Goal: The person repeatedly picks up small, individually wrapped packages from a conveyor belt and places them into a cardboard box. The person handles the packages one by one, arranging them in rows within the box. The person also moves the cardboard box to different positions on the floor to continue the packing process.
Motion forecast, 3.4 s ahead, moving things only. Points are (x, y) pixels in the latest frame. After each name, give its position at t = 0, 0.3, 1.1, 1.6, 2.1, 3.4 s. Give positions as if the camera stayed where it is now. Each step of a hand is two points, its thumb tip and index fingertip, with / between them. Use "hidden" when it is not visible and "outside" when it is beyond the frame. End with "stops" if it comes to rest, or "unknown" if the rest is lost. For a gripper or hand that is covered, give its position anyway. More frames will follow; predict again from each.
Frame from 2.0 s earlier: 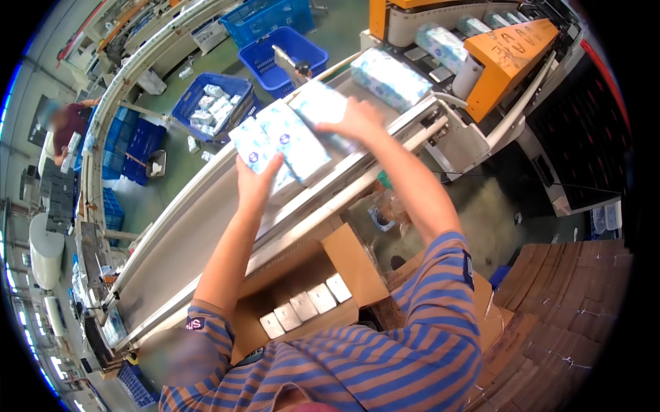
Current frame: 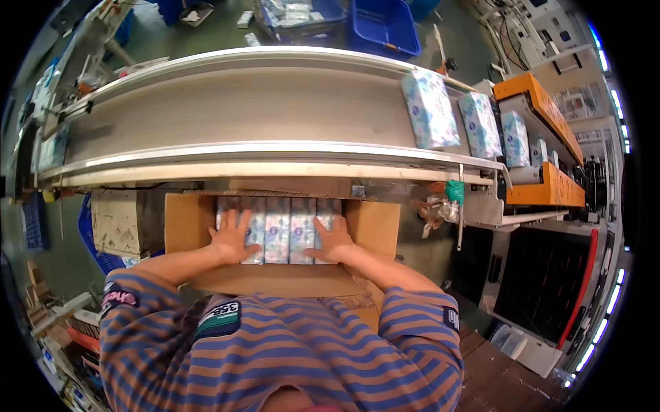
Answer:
bunch of blue-and-white tissue packs: (278, 231) (275, 238) (281, 210) stops
bunch of blue-and-white tissue packs: (476, 124) (476, 124) (476, 124) (358, 87) (386, 92) (281, 258)
left hand: (259, 249)/(245, 209) (272, 211)/(266, 202) (296, 137)/(285, 86) (285, 85)/(266, 72) (334, 92)/(305, 65) (271, 230)/(263, 234)
right hand: (307, 255)/(316, 216) (282, 215)/(284, 200) (285, 219)/(284, 197) (308, 107)/(334, 78) (404, 106)/(433, 102) (291, 235)/(300, 233)

